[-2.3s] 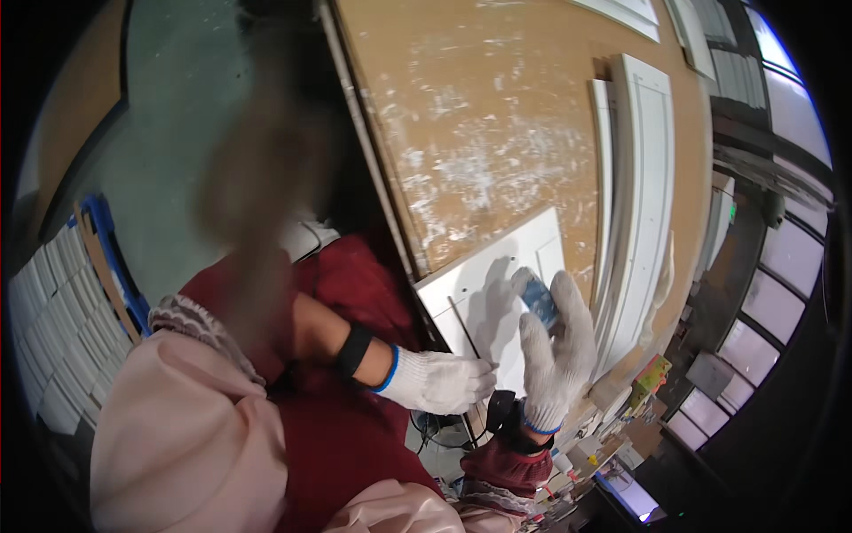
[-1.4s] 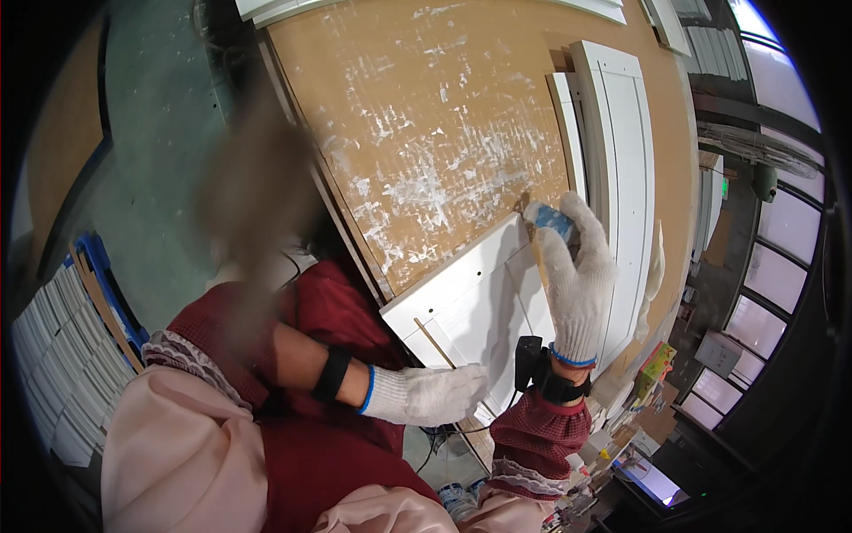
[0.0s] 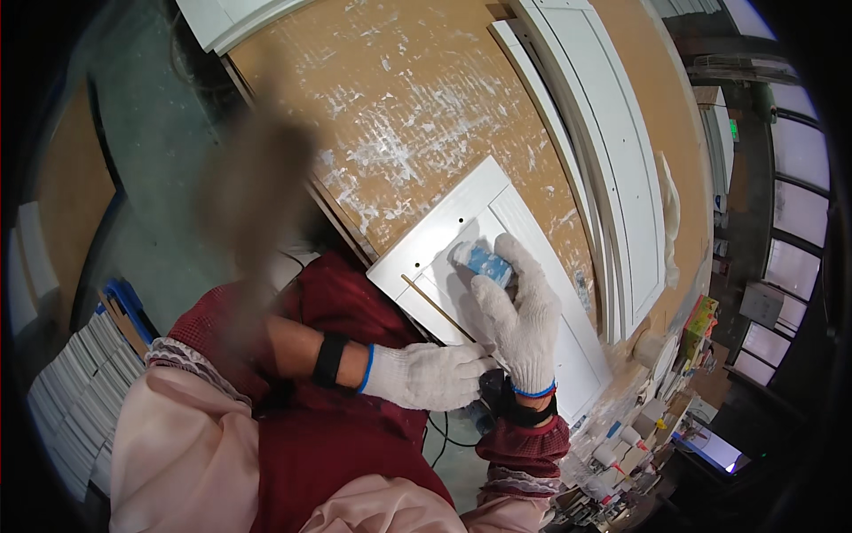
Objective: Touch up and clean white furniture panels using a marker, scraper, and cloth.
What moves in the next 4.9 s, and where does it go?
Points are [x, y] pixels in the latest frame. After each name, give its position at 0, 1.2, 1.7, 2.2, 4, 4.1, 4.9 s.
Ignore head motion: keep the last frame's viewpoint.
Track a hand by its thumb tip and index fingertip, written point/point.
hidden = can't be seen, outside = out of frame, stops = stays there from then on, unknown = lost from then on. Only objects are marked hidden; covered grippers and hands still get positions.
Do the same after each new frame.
white furniture panel: [513, 300] [511, 303] [508, 311] [510, 304] [517, 302] [517, 302] [517, 327]
small blue scraper: [483, 263] [447, 286] [445, 341] [411, 318] [442, 297] [440, 295] [500, 388]
left hand: [452, 391]/[466, 381] [428, 402]/[428, 401] [410, 412]/[406, 398] [389, 407]/[387, 391] [398, 411]/[399, 403] [398, 411]/[398, 404] [433, 365]/[482, 356]
right hand: [474, 283]/[497, 246] [432, 313]/[463, 262] [429, 368]/[460, 317] [385, 342]/[415, 290] [423, 313]/[466, 275] [419, 309]/[463, 271] [488, 401]/[521, 377]

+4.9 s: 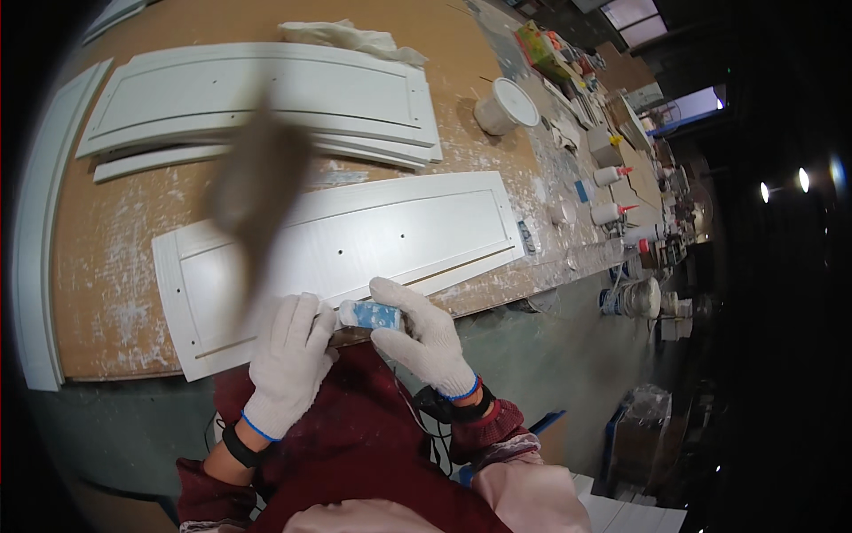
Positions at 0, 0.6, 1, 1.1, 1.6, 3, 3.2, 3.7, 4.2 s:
white furniture panel: [341, 256] [327, 263] [321, 271] [317, 270] [302, 274] [302, 268] [293, 270] [283, 264] [252, 281]
small blue scraper: [370, 316] [500, 315] [497, 294] [488, 287] [465, 298] [277, 350] [275, 353] [291, 343] [312, 338]
left hand: [323, 359]/[327, 315] [234, 357]/[237, 315] [250, 369]/[246, 334] [257, 373]/[253, 342] [349, 406]/[349, 369] [308, 360]/[294, 334] [288, 350]/[277, 341] [290, 336]/[280, 321] [297, 326]/[294, 324]
right hand: [375, 335]/[374, 287] [495, 328]/[507, 299] [493, 305]/[502, 276] [487, 302]/[495, 272] [458, 310]/[477, 277] [399, 345]/[390, 310] [431, 328]/[421, 302] [407, 182]/[398, 150] [359, 40]/[374, 13]

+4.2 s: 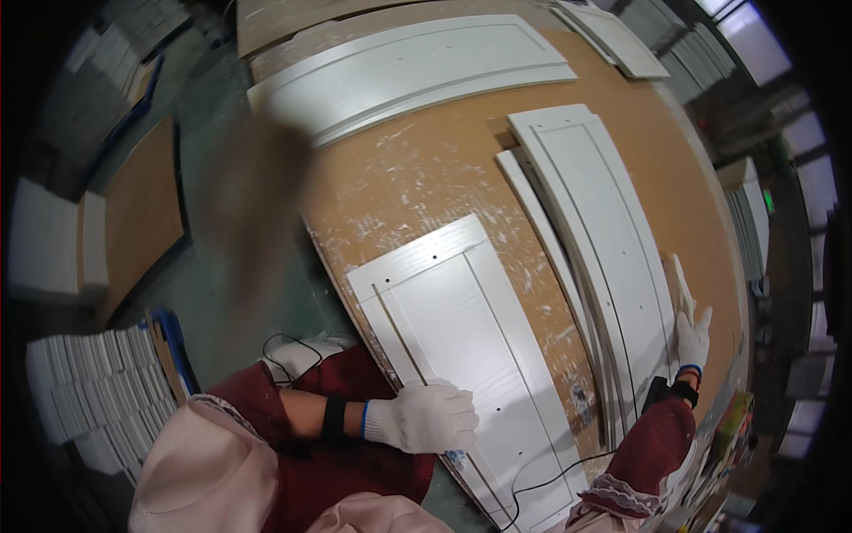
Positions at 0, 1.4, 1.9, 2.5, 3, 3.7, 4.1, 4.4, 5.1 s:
white furniture panel: [473, 373] [495, 382] [509, 394] [514, 408] [509, 404] [501, 380] [482, 371] [470, 366] [465, 361]
small blue scraper: [454, 456] [461, 444] [469, 458] [475, 464] [469, 461] [468, 455] hidden hidden hidden
cream cloth: [683, 293] [462, 257] [446, 236] [400, 243] [419, 244] [516, 262] [556, 352] [543, 295] [533, 256]
left hand: [458, 438]/[459, 436] [462, 414]/[462, 408] [467, 421]/[469, 416] [474, 431]/[477, 428] [468, 429]/[471, 423] [462, 419]/[466, 413] [446, 424]/[457, 412] stops
right hand: [683, 321]/[707, 311] [457, 319]/[427, 281] [426, 308]/[391, 278] [385, 320]/[349, 280] [392, 323]/[364, 297] [514, 290]/[518, 240] [545, 349]/[551, 318] [531, 280]/[536, 260] [502, 272]/[502, 262]

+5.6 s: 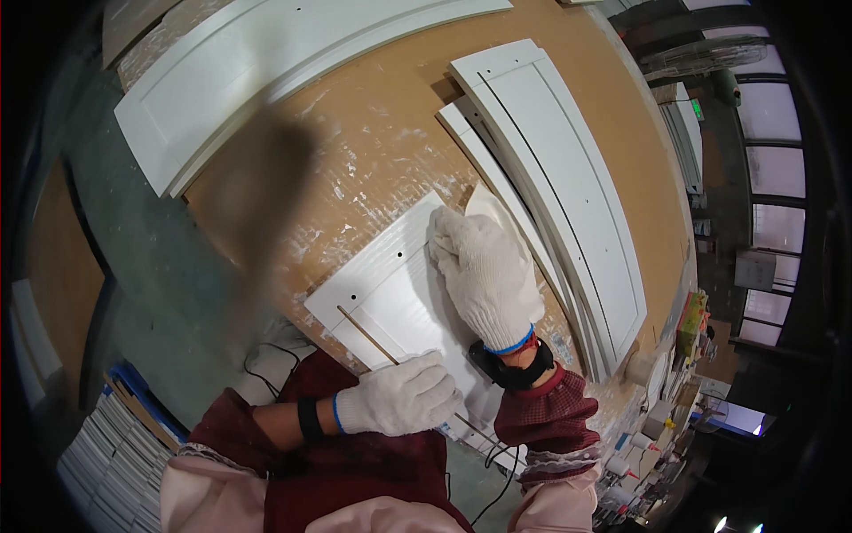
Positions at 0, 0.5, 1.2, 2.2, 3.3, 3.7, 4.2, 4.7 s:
white furniture panel: [433, 333] [435, 336] [455, 342] [481, 384] [467, 378] [469, 377] [482, 382] [503, 399]
small blue scraper: hidden hidden [432, 418] [410, 433] [432, 455] [432, 451] [433, 451] [447, 462]
cream cloth: [490, 216] [491, 212] [596, 336] [514, 485] [531, 460] [559, 429] [602, 405] [602, 407]
left hand: [439, 405]/[448, 393] [442, 402]/[446, 393] [434, 399]/[440, 390] [429, 423]/[427, 411] [436, 438]/[447, 438] [434, 439]/[445, 438] [439, 441]/[450, 438] [457, 479]/[474, 436]
right hand: [449, 238]/[453, 235] [447, 235]/[451, 233] [593, 326]/[605, 304] [518, 478]/[527, 470] [506, 455]/[501, 447] [550, 422]/[554, 415] [612, 392]/[641, 388] [462, 482]/[487, 456]

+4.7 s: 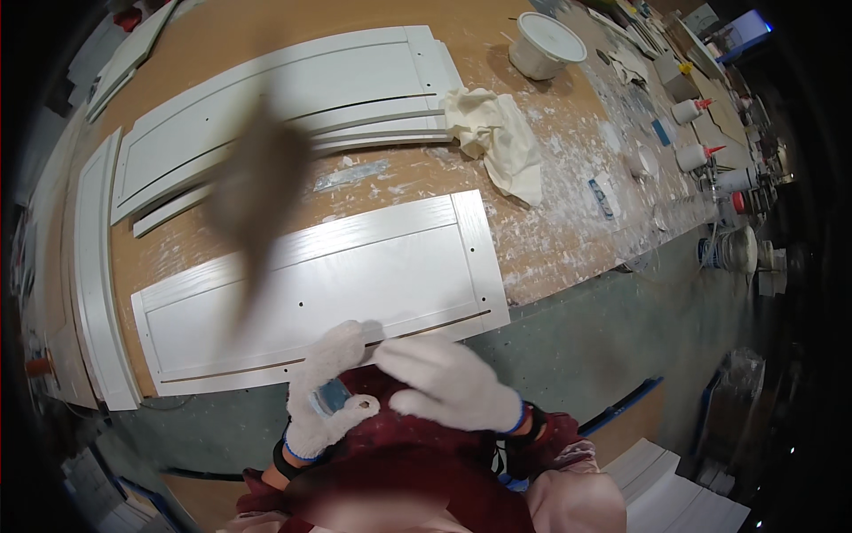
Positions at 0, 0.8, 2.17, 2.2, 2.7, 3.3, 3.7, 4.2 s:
white furniture panel: [326, 290] [342, 293] [330, 293] [328, 295] [318, 302] [306, 286] [321, 268] [329, 268]
small blue scraper: [330, 396] [372, 363] [531, 337] [531, 338] [546, 329] [573, 316] [566, 322] [552, 316]
left hand: [376, 402]/[354, 344] [408, 388]/[406, 337] [267, 374]/[252, 337] [266, 375]/[251, 338] [262, 376]/[256, 344] [192, 354]/[188, 316] [214, 275]/[205, 253] [228, 262]/[219, 253]
right hand: [396, 397]/[381, 351] [389, 384]/[377, 339] [524, 352]/[538, 325] [524, 351]/[538, 325] [543, 343]/[560, 313] [573, 331]/[579, 305] [565, 337]/[572, 310] [552, 328]/[559, 301]

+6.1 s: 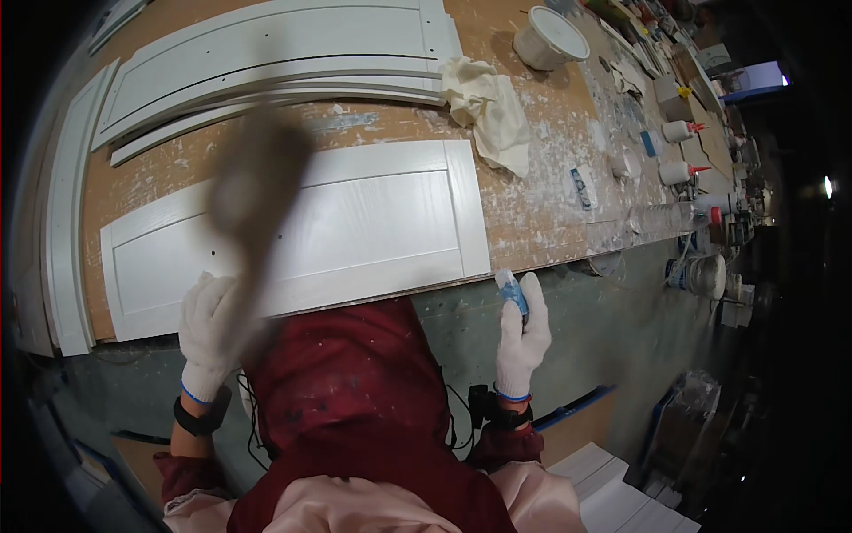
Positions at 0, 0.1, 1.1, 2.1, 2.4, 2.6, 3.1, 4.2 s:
white furniture panel: [304, 233] [302, 234] [305, 233] [297, 240] [290, 283] [290, 287] [288, 290] [271, 285]
small blue scraper: [513, 293] [512, 290] [506, 281] [523, 280] [526, 249] [513, 204] [512, 196] [492, 169]
left hand: [250, 320]/[239, 278] [251, 321]/[239, 279] [249, 320]/[237, 274] [266, 321]/[259, 271] [263, 355]/[259, 319] [259, 352]/[264, 326] [251, 346]/[256, 323] [258, 348]/[261, 325]
right hand: [506, 306]/[524, 280] [506, 302]/[524, 276] [508, 291]/[519, 264] [519, 291]/[526, 266] [524, 259]/[532, 230] [512, 211]/[517, 185] [511, 202]/[515, 178] [494, 177]/[490, 155]

